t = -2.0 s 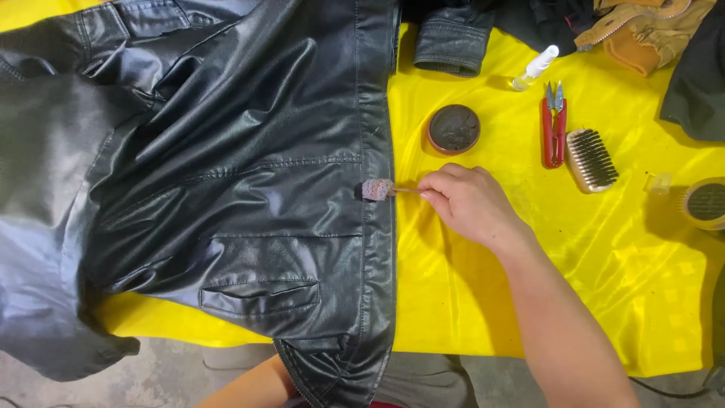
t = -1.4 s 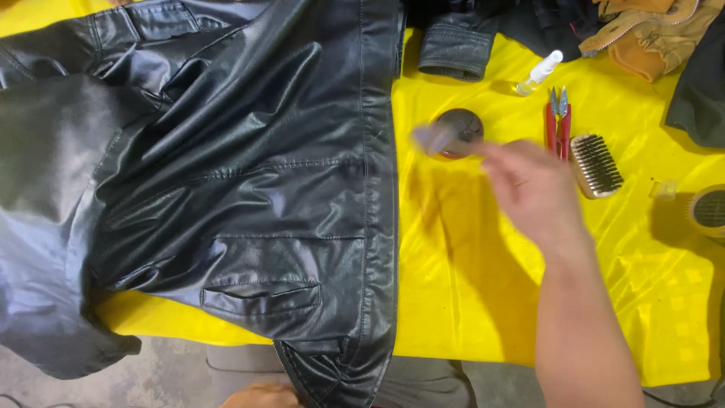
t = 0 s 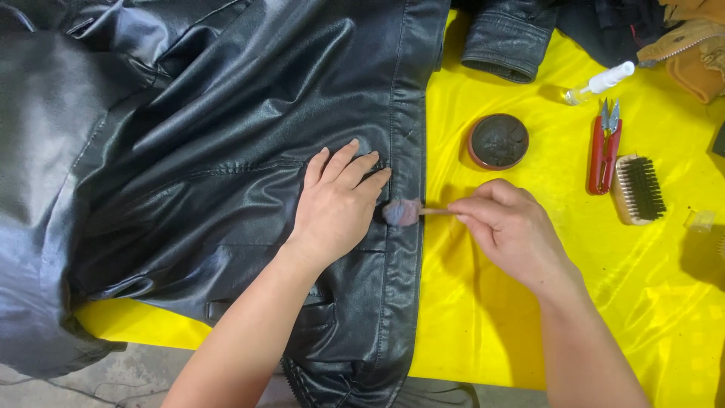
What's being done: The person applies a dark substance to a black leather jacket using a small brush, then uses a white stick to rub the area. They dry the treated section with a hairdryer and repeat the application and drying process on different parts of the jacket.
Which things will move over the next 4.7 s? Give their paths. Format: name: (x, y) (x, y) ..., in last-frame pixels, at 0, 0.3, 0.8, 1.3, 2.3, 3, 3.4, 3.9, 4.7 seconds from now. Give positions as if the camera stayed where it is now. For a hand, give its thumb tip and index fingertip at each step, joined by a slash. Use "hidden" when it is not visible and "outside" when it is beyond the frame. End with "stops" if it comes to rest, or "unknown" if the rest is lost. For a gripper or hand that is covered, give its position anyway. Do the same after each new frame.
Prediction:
wooden stick with cloth dauber tip: (438, 211) (435, 222) (440, 224) (500, 179) (447, 209) (442, 231) (433, 186) (423, 223) (428, 215)
left hand: (377, 189)/(388, 174) (374, 189)/(388, 172) (375, 189)/(389, 173) (379, 189)/(390, 172) (380, 190)/(389, 172) (380, 191)/(389, 174) (365, 183)/(383, 156) (357, 182)/(377, 141) (358, 182)/(377, 141)
right hand: (461, 216)/(451, 213) (459, 220)/(447, 217) (465, 224)/(449, 220) (517, 197)/(512, 183) (474, 218)/(460, 214) (461, 228)/(451, 226) (458, 200)/(444, 188) (452, 223)/(442, 226) (454, 220)/(447, 220)

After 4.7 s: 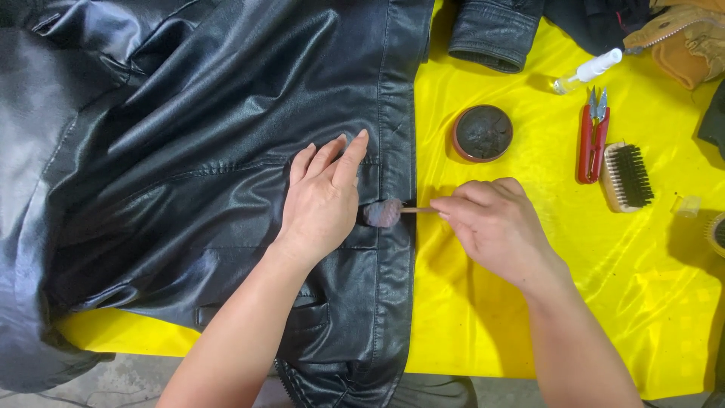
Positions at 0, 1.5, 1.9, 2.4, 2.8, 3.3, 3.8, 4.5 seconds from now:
wooden stick with cloth dauber tip: (419, 210) (456, 180) (443, 184) (436, 198) (444, 224) (442, 208) (436, 198) (514, 169)
left hand: (347, 179)/(365, 137) (357, 186)/(373, 146) (367, 188)/(384, 171) (366, 190)/(380, 170) (370, 185)/(381, 164) (367, 190)/(378, 165) (368, 189)/(379, 164) (373, 186)/(381, 162)
right hand: (445, 214)/(438, 215) (486, 182)/(471, 180) (470, 191)/(455, 183) (458, 209)/(446, 207) (470, 228)/(454, 222) (462, 210)/(452, 206) (455, 204)/(448, 202) (526, 178)/(519, 170)

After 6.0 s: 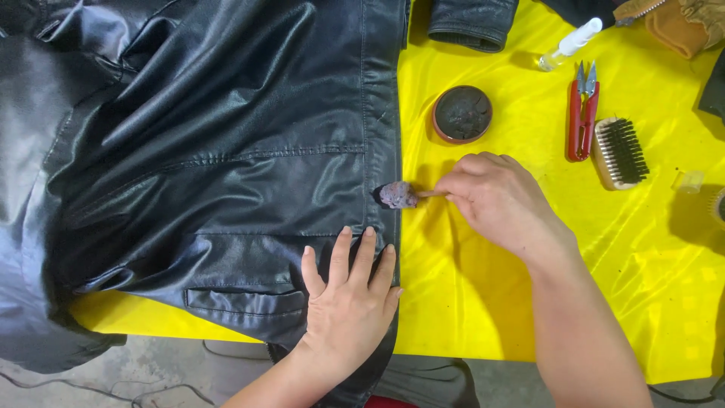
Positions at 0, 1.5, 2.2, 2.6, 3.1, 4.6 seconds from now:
wooden stick with cloth dauber tip: (431, 194) (458, 217) stops
small white-topped spray bottle: (571, 44) (407, 231) (399, 170) (420, 217) (388, 173) (389, 188)
left hand: (394, 289)/(389, 252) (399, 310)/(395, 286) stops
right hand: (452, 187)/(437, 186) (400, 238)/(397, 203) (388, 171)/(384, 149) (410, 217)/(404, 198) (379, 172)/(375, 155) (382, 183)/(381, 170)

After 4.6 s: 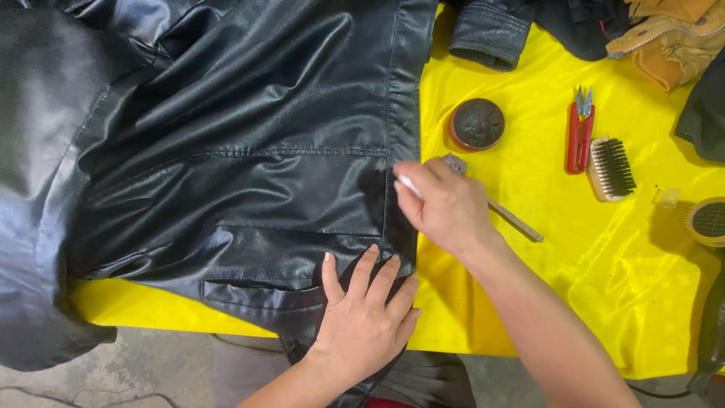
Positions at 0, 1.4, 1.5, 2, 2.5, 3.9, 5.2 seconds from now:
small white-topped spray bottle: (411, 187) (434, 204) (441, 200) (440, 178) (427, 182) (454, 182) (579, 63)
right hand: (402, 183)/(402, 171) (419, 201)/(422, 189) (421, 207)/(428, 181) (421, 188)/(433, 162) (411, 185)/(417, 162) (434, 190)/(448, 166) (556, 62)/(581, 54)

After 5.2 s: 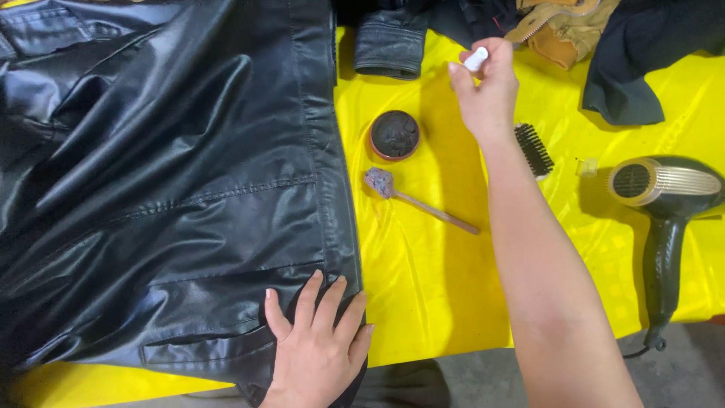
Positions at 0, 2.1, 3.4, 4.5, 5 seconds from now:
small white-topped spray bottle: (476, 61) (461, 76) stops
black and gold hairdryer: (671, 198) (613, 208) (506, 224) (532, 254) (535, 252)
right hand: (457, 63)/(476, 53) (674, 285)/(651, 275) (520, 293)/(490, 288) (554, 318)/(528, 276) unknown

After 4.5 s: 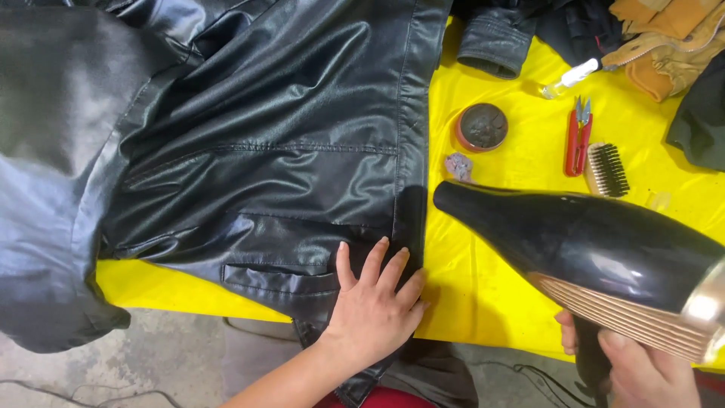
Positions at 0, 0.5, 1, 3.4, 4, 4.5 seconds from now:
black and gold hairdryer: (600, 263) (604, 262) (607, 261) (602, 283) (598, 254) (623, 247)

